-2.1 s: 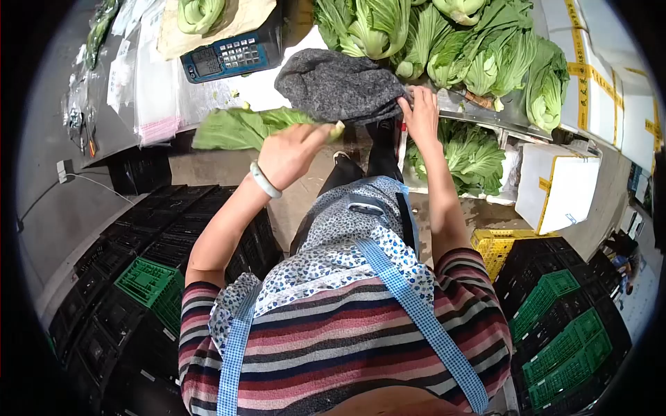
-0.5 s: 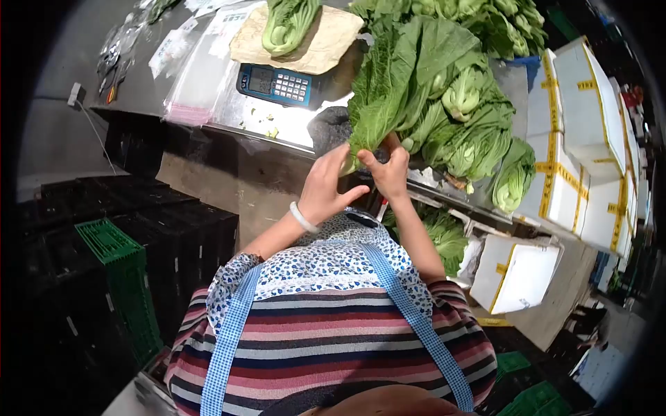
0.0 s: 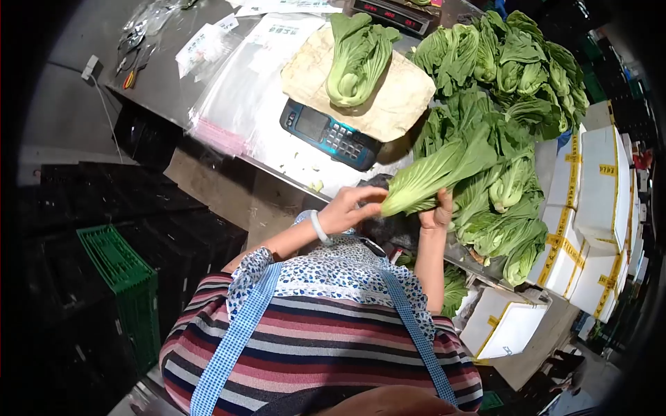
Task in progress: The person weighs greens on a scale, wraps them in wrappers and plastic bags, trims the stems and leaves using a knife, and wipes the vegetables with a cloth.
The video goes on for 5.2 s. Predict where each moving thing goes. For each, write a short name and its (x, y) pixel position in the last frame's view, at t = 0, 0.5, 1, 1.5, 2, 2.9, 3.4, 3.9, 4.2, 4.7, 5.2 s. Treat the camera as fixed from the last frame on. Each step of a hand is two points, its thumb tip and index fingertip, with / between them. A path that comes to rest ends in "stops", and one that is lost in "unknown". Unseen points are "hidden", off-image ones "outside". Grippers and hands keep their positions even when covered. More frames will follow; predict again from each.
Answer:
loose green leaf with pale stem: (437, 175) (437, 74) (368, 33) (410, 36) (380, 26) (358, 59) (357, 55) (357, 51) (368, 35) (370, 55) hidden
head of bok choy: (358, 60) (354, 48) (344, 48) (359, 53) (367, 44) (364, 68) (362, 64) (362, 60) (371, 51) (368, 65) (361, 67)
left hand: (380, 207)/(383, 196) (351, 48)/(338, 36) (342, 54)/(328, 43) (367, 40)/(353, 41) (339, 35)/(339, 38) (352, 86)/(337, 75) (351, 91)/(331, 74) (353, 79)/(336, 63) (357, 62)/(348, 39) (365, 54)/(357, 38) (204, 40)/(212, 37)
right hand: (440, 191)/(439, 168) (446, 77)/(447, 71) (388, 25)/(380, 24) (431, 31)/(421, 26) (398, 6)/(391, 5) (372, 32)/(371, 27) (369, 29)/(367, 27) (363, 44)/(362, 45) (393, 36)/(396, 34) (402, 68)/(407, 63) (454, 114)/(454, 111)

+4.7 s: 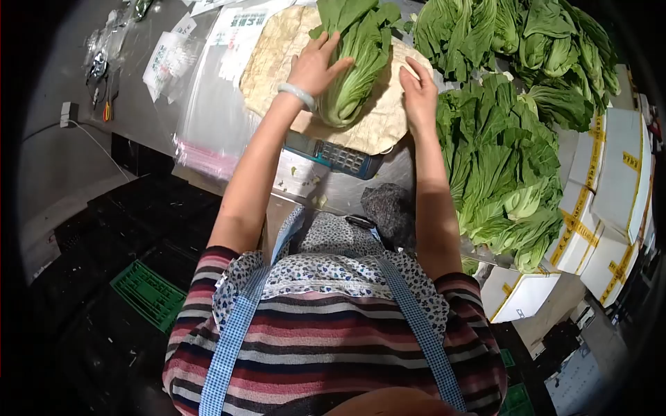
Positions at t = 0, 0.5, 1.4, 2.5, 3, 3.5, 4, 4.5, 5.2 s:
head of bok choy: (354, 64) (346, 67) (346, 67) (331, 68) (361, 69) (363, 64) (333, 99) (336, 78) (287, 202)
yellow and beige wrapper sheet: (335, 83) (335, 83) (333, 83) (342, 90) (364, 84) (367, 76) (357, 69) (373, 63) (326, 237)
clear plastic bag: hidden hidden hidden hidden hidden hidden hidden (212, 88) (205, 118)
left hand: (347, 59)/(333, 33) (146, 100)/(154, 88) (299, 77)/(287, 67) (261, 69)/(248, 61) (344, 99)/(333, 56) (343, 94)/(333, 55) (346, 108)/(335, 79) (211, 139)/(208, 130) (209, 157)/(213, 147)
right hand: (399, 72)/(405, 61) (468, 140)/(468, 131) (390, 105)/(404, 96) (319, 97)/(366, 83) (406, 114)/(429, 111) (389, 104)/(395, 111) (353, 88)/(310, 59) (361, 77)/(315, 57) (287, 229)/(317, 202)

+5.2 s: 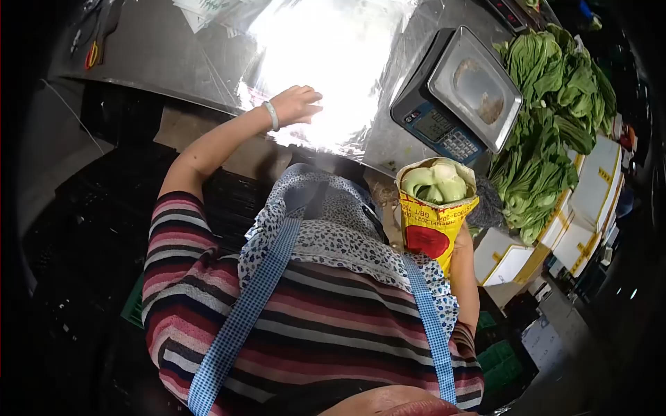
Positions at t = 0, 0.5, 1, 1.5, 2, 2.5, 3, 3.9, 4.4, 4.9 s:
head of bok choy: (437, 187) (380, 186) (365, 173) (377, 166) (360, 147) (342, 132) (339, 147) (351, 99) (396, 45) (413, 128)
yellow and beige wrapper sheet: (435, 216) (384, 225) (365, 177) (373, 169) (359, 142) (342, 126) (336, 131) (351, 81) (373, 59) (373, 110)
clear plastic bag: (317, 68) (324, 81) (333, 68) (342, 72) (338, 64) (332, 64) (332, 57) (343, 81) (378, 46) (397, 76)
left hand: (311, 120)/(319, 108) (327, 111)/(325, 113) (350, 115)/(348, 108) (376, 141)/(383, 135) (333, 109)/(351, 108) (329, 114)/(341, 117) (362, 79)/(368, 61) (360, 162)/(370, 152) (380, 42)/(401, 45) unknown
right hand: (458, 214)/(455, 188) (403, 226)/(397, 194) (370, 169)/(395, 148) (375, 150)/(399, 128) (373, 128)/(397, 111) (350, 141)/(372, 107) (351, 133)/(357, 107) (368, 63)/(375, 48) (438, 19)/outside (525, 77)/(509, 57)

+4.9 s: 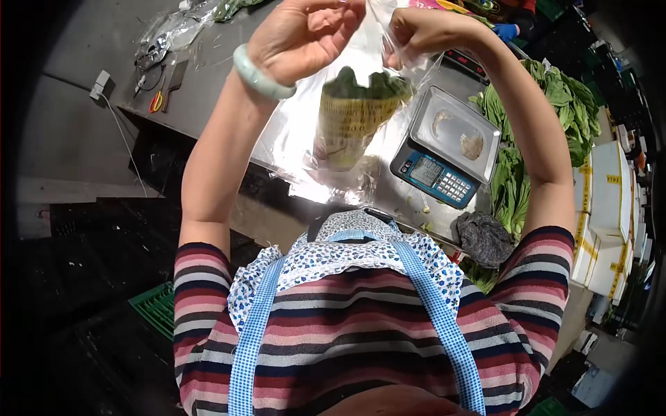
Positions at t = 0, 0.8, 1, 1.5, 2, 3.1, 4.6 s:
head of bok choy: (356, 104) (315, 152) (311, 153) (312, 147) (329, 134) (339, 141) (345, 136)
yellow and beige wrapper sheet: (352, 123) (344, 128) (342, 128) (358, 94) (510, 50) (456, 142) (456, 142)
clear plastic bag: (359, 99) (295, 148) (291, 146) (301, 128) (332, 116) (334, 148) (341, 174)
left hand: outside (288, 59)/(304, 57) (293, 54)/(309, 53) (284, 34)/(298, 33) (253, 99)/(285, 86) (325, 139)/(311, 113) (336, 242)/(336, 227)
right hand: (403, 63)/(397, 61) (337, 122)/(341, 114) (329, 125)/(329, 118) (335, 58)/(329, 58) (542, 88)/(529, 79) (356, 133)/(348, 118) (374, 241)/(373, 240)

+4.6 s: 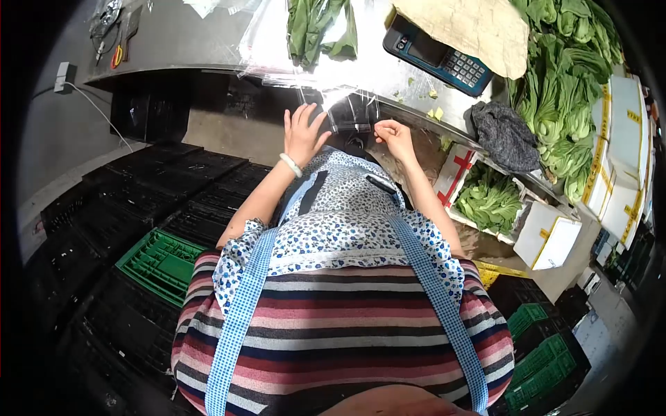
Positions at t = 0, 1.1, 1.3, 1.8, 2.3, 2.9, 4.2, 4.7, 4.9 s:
head of bok choy: (321, 26) (321, 26) (321, 26) (328, 13) (334, 22) (334, 11) outside outside outside
clear plastic bag: (325, 52) (323, 4) (327, 9) (335, 9) (342, 14) (340, 16) (342, 16) (346, 18) (344, 23)
left hand: (327, 133)/(324, 113) (367, 99)/(365, 96) (362, 111)/(371, 106) (394, 98)/(391, 96) outside outside outside outside outside
right hand: (375, 128)/(374, 127) (374, 77)/(349, 66) (348, 91)/(346, 62) (331, 39)/(337, 17) outside outside outside outside (329, 5)/outside

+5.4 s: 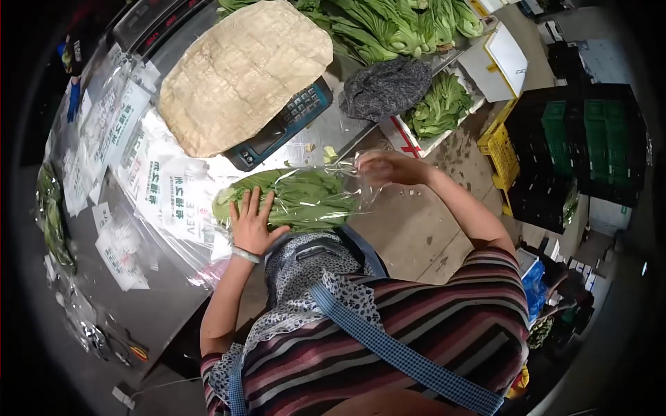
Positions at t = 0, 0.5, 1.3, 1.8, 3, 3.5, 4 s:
head of bok choy: (289, 200) (257, 207) (242, 245) (242, 245) (242, 245) (240, 239) (229, 243)
clear plastic bag: (302, 198) (253, 210) (256, 218) (274, 228) (262, 230) (258, 231) (242, 228)
left hand: (286, 226)/(269, 192) (215, 229)/(203, 197) (296, 254)/(296, 253) (309, 263)/(315, 252) (296, 280)/(277, 277) (289, 274)/(288, 274) (300, 269)/(297, 271)
right hand: (377, 181)/(365, 170) (408, 120)/(397, 106) (296, 175)/(304, 172) (331, 261)/(325, 264) (420, 160)/(417, 160) (315, 192)/(306, 203) (296, 192)/(291, 195)

